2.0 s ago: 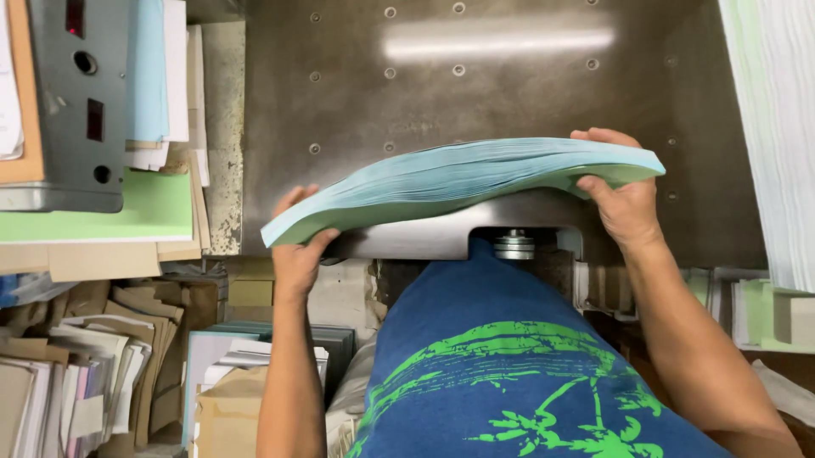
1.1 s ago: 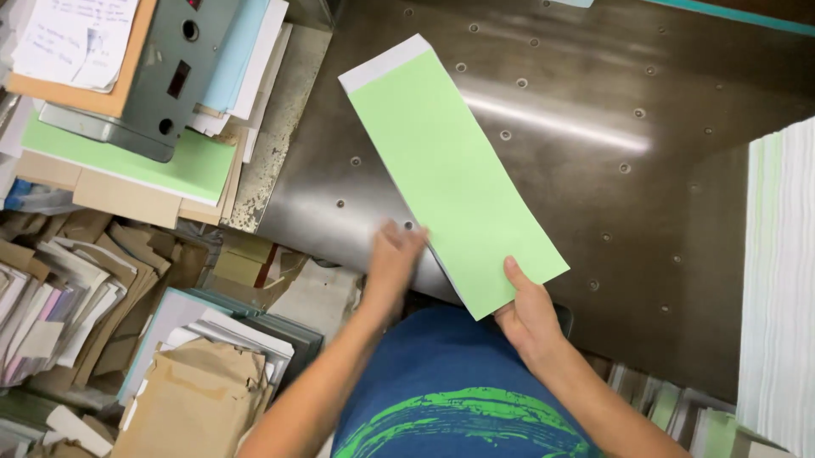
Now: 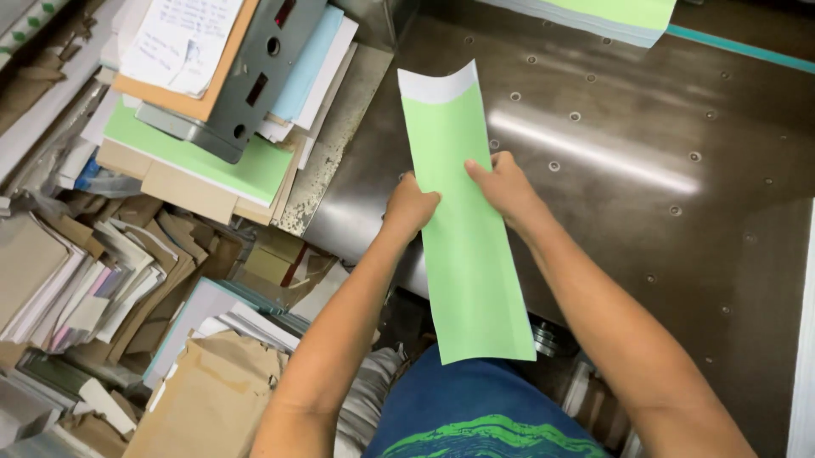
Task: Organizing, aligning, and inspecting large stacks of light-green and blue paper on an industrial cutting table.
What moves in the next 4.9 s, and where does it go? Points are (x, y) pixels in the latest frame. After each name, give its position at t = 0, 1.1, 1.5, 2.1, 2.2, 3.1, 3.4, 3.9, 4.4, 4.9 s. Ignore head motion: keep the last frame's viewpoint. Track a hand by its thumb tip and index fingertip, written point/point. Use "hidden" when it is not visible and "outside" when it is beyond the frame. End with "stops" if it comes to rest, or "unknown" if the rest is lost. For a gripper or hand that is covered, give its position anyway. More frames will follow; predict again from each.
long green-topped paper stack: (463, 219) (460, 131) (469, 150) (476, 161) (476, 156) (483, 144) (413, 152) (487, 261) (499, 252) (539, 288)
left hand: (438, 194)/(426, 181) (415, 187)/(382, 130) (416, 196)/(400, 154) (425, 204)/(423, 174) (426, 204)/(424, 174) (430, 208)/(428, 183) (445, 244)/(443, 235) (473, 276)/(477, 276) (474, 273)/(481, 272) (395, 234)/(391, 221)
right hand: (468, 174)/(479, 162) (516, 157)/(510, 119) (516, 164)/(502, 142) (515, 175)/(503, 148) (515, 176)/(502, 149) (505, 185)/(498, 171) (487, 187)/(494, 161) (544, 236)/(561, 195) (616, 310)/(585, 295) (646, 324)/(647, 295)

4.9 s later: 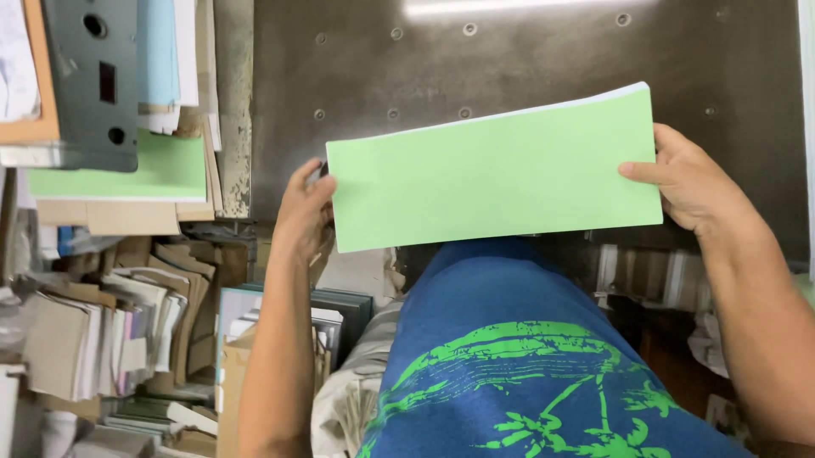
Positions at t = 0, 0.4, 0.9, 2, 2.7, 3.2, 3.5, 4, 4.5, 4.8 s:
long green-topped paper stack: (494, 176) (492, 179) (495, 146) (486, 159) (490, 166) (506, 168) (505, 169) (565, 177) (584, 139) (537, 102)
left hand: (324, 180)/(321, 168) (363, 176)/(361, 165) (331, 194)/(312, 170) (343, 200)/(325, 188) (344, 209)/(317, 186) (348, 213)/(333, 202) (354, 216)/(338, 204) (439, 138)/(431, 118) (498, 87)/(478, 34) (501, 257)/(470, 201)
right hand: (619, 168)/(615, 136) (621, 110)/(609, 114) (676, 119)/(678, 93) (661, 146)/(682, 124) (650, 161)/(684, 132) (661, 161)/(692, 141) (657, 166)/(693, 140) (695, 230)/(702, 213) (620, 254)/(629, 250) (587, 240)/(587, 231)

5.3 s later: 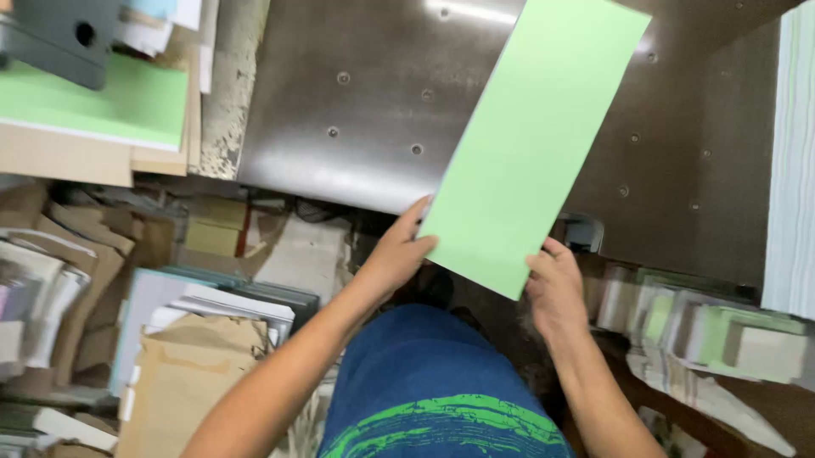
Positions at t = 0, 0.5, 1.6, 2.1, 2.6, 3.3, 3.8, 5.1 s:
long green-topped paper stack: (532, 140) (465, 209) outside outside outside outside outside outside
left hand: (441, 247)/(436, 195) (349, 292)/(343, 267) outside outside outside outside outside outside
right hand: (532, 251)/(529, 233) (483, 261)/(472, 253) outside outside outside outside outside outside

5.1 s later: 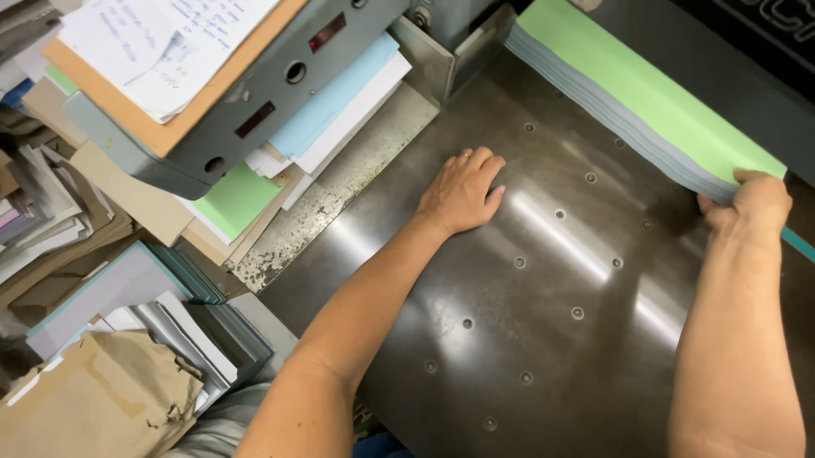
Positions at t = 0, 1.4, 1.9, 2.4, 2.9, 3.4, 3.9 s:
long green-topped paper stack: (647, 104) (663, 122) stops
left hand: (499, 190)/(500, 164) (519, 207)/(524, 183) (614, 340)/(622, 311) outside outside outside outside
right hand: (746, 171)/(753, 158) (628, 203)/(631, 193) outside outside outside outside outside

